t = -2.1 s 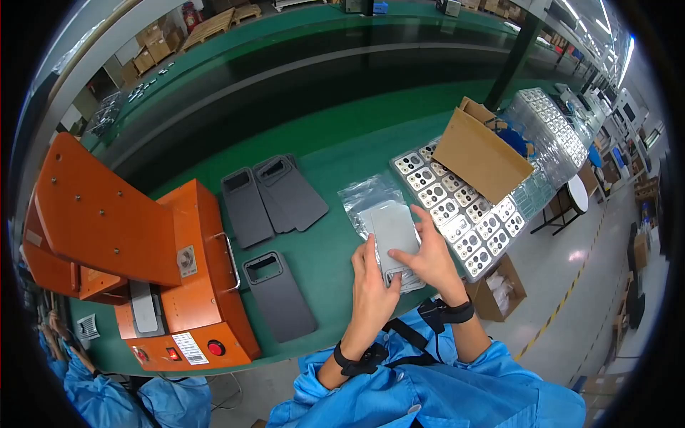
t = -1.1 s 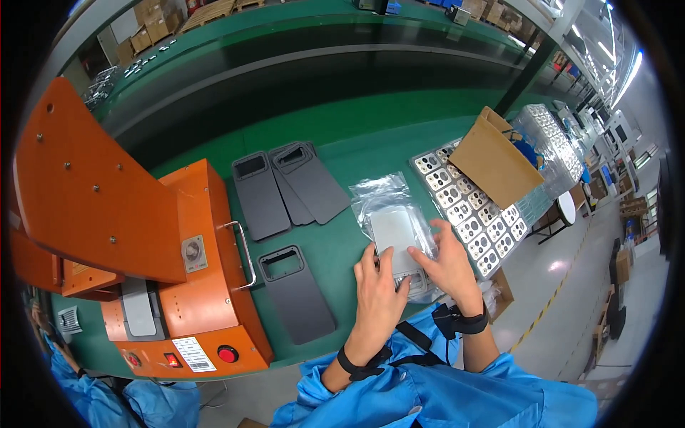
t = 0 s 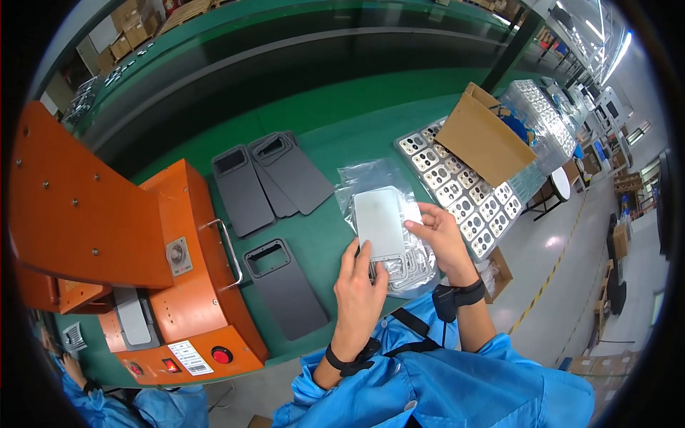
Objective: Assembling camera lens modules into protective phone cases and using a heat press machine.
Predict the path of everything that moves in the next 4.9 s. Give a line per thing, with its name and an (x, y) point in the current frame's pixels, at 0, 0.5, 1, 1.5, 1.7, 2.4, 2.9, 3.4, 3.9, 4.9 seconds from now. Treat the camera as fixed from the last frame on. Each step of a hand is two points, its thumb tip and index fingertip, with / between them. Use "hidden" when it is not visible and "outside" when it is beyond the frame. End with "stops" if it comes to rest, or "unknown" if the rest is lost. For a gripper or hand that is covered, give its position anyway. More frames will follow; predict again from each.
clear plastic bags: (396, 223) (395, 227) (394, 224) (399, 226) (420, 211) (375, 172) (335, 224) (343, 189) (370, 208) (372, 222)
stack of phone case panels, pale inside and dark outside: (380, 230) (378, 229) (380, 228) (361, 221) (348, 229) (379, 213) (326, 241) (350, 216) (355, 226) (365, 228)
left hand: (379, 264)/(367, 242) (369, 260)/(363, 239) (363, 260)/(361, 233) (345, 260)/(334, 228) (338, 261)/(326, 233) (389, 256)/(374, 242) (371, 246)/(356, 235) (366, 231)/(352, 221) (368, 229)/(359, 223) (385, 233)/(361, 214)
right hand: (407, 222)/(407, 206) (403, 229)/(394, 225) (406, 229)/(396, 221) (408, 231)/(400, 220) (444, 220)/(438, 209) (411, 231)/(402, 214) (381, 234)/(369, 213) (373, 220)/(355, 179) (402, 225)/(375, 205) (343, 230)/(379, 198)

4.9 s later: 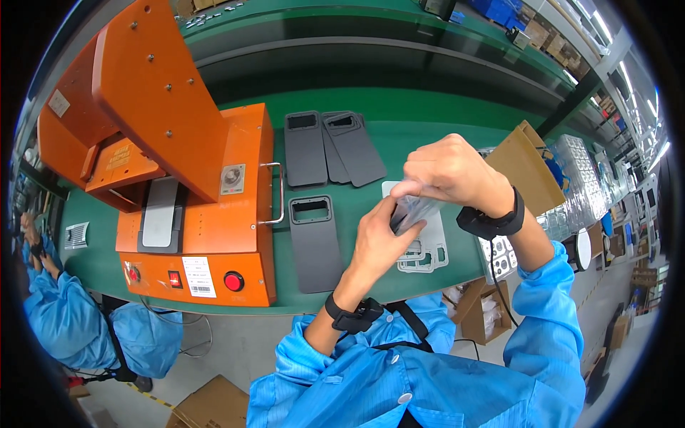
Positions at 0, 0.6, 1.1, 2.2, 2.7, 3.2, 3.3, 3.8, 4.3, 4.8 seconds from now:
clear plastic bags: (415, 205) (418, 196) (444, 173) (493, 153) (571, 158) (552, 262) (546, 268) (517, 282) (496, 247) (434, 210)
stack of phone case panels, pale inside and dark outside: (405, 214) (404, 213) (406, 211) (403, 203) (416, 213) (400, 192) (396, 202) (392, 218) (432, 215) (432, 215)
left hand: (421, 223)/(404, 201) (418, 226)/(404, 198) (418, 224)/(404, 198) (404, 212)/(402, 202) (399, 213)/(412, 195) (413, 208)/(410, 196) (412, 204)/(402, 195) (401, 219)/(381, 190) (462, 262)/(432, 200) (434, 221)/(422, 193)
right hand: (393, 197)/(429, 181) (399, 173)/(430, 165) (411, 163)/(416, 159) (514, 56)/(503, 62) (635, 85)/(608, 102) (608, 213)/(586, 228) (598, 221)/(577, 236) (549, 232)/(536, 248) (543, 202)/(524, 219) (464, 238)/(453, 221)

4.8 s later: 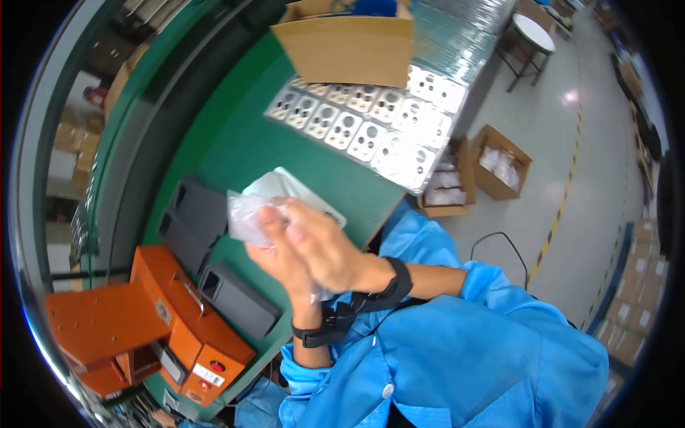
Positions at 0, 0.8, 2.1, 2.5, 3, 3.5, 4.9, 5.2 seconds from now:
clear plastic bags: (255, 219) (397, 190) (435, 200) hidden hidden hidden hidden hidden
stack of phone case panels, pale inside and dark outside: (273, 190) (273, 190) (273, 190) (273, 190) (266, 225) (280, 210) (320, 220) (324, 220)
small pile of pale gray phone case panels: (312, 201) (312, 201) (312, 201) (312, 201) (312, 201) (299, 189) (301, 230) (303, 228)
left hand: (277, 217)/(259, 194) (365, 194)/(413, 194) (367, 246)/(360, 247) (388, 226)/(391, 221) (301, 244)/(274, 233) (314, 240)/(291, 228) (354, 291)/(368, 260) (355, 289)/(370, 261)
right hand: (282, 233)/(273, 216) (395, 210)/(401, 181) (438, 206)/(438, 210) (450, 200)/(452, 197) (334, 239)/(331, 201) (313, 241)/(303, 205) (281, 190)/(274, 181) (279, 185)/(273, 178)

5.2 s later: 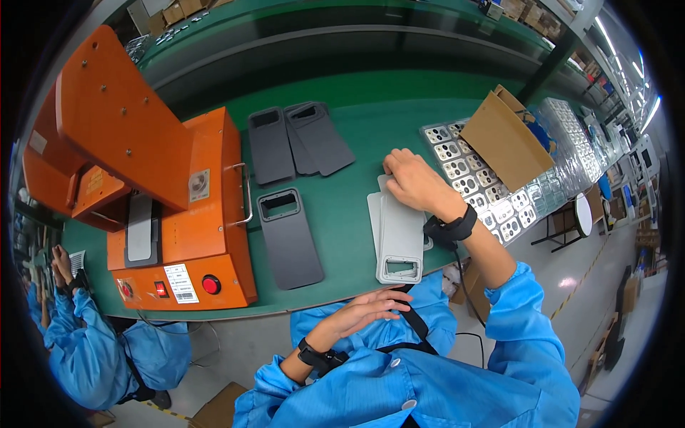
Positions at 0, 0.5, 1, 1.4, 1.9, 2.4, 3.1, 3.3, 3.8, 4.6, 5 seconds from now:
stack of phone case panels, pale inside and dark outside: (399, 231) (399, 269) (403, 296) (393, 235) (392, 242) (390, 244) (400, 252) (376, 248) (385, 253) (330, 139) (321, 139)
small pile of pale gray phone case panels: (376, 225) (378, 260) (383, 280) hidden hidden hidden hidden hidden hidden hidden hidden
left hand: (390, 300)/(405, 286) (390, 295)/(406, 286) (399, 302)/(405, 302) (384, 262)/(383, 244) (386, 257)/(384, 234) (381, 264)/(377, 241) (362, 263)/(395, 205) (356, 231)/(384, 193) (393, 246)/(406, 228) (322, 261)/(347, 222) (328, 284)/(346, 245)
right hand: (395, 180)/(392, 171) (396, 211)/(401, 207) (398, 243)/(404, 238) (398, 262)/(405, 205) (359, 266)/(424, 193) (364, 256)/(407, 198) (401, 299)/(455, 260) (375, 310)/(433, 277) (407, 309)/(361, 250) (352, 168)/(298, 110) (346, 166)/(292, 121)

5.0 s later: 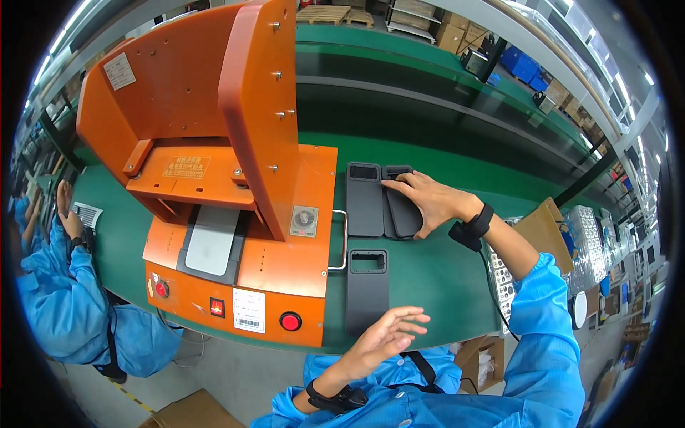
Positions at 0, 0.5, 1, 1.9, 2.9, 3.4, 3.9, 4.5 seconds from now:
left hand: (408, 337)/(420, 307) (408, 343)/(421, 320) (396, 342)/(409, 327) (385, 349)/(398, 335) (379, 347)/(394, 337) (392, 345)/(404, 334) (401, 334)/(409, 323) (407, 314)/(409, 300)
right hand: (419, 236)/(386, 181) (405, 194)/(397, 174) (396, 181)/(390, 166) (397, 176)/(383, 167) (396, 176)/(380, 179) (397, 176)/(380, 173) (392, 174)/(380, 169) (422, 202)/(430, 185)

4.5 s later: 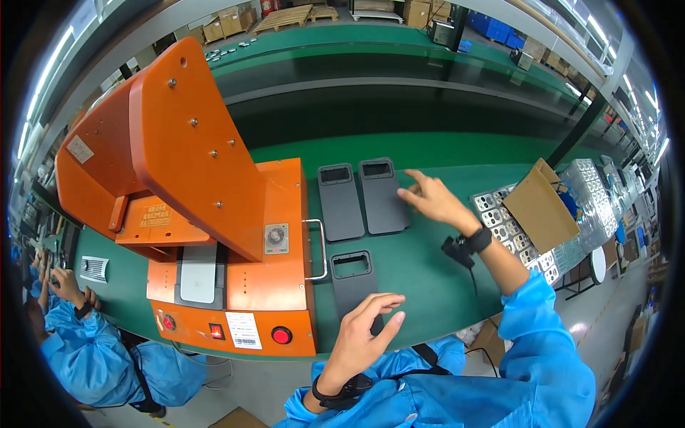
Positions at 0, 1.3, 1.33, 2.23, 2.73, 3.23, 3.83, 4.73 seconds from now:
left hand: (398, 313)/(400, 298) (407, 337)/(404, 315) (407, 337)/(405, 315) (395, 340)/(391, 320) (378, 349)/(378, 334) (317, 396)/(324, 403) (343, 424)/(350, 425) (333, 411)/(335, 409)
right hand: (401, 192)/(409, 172) (399, 232)/(354, 174) (399, 233)/(355, 175) (399, 240)/(360, 177) (426, 292)/(415, 249) (447, 339)/(446, 338) (429, 335)/(427, 334) (561, 379)/(562, 374)

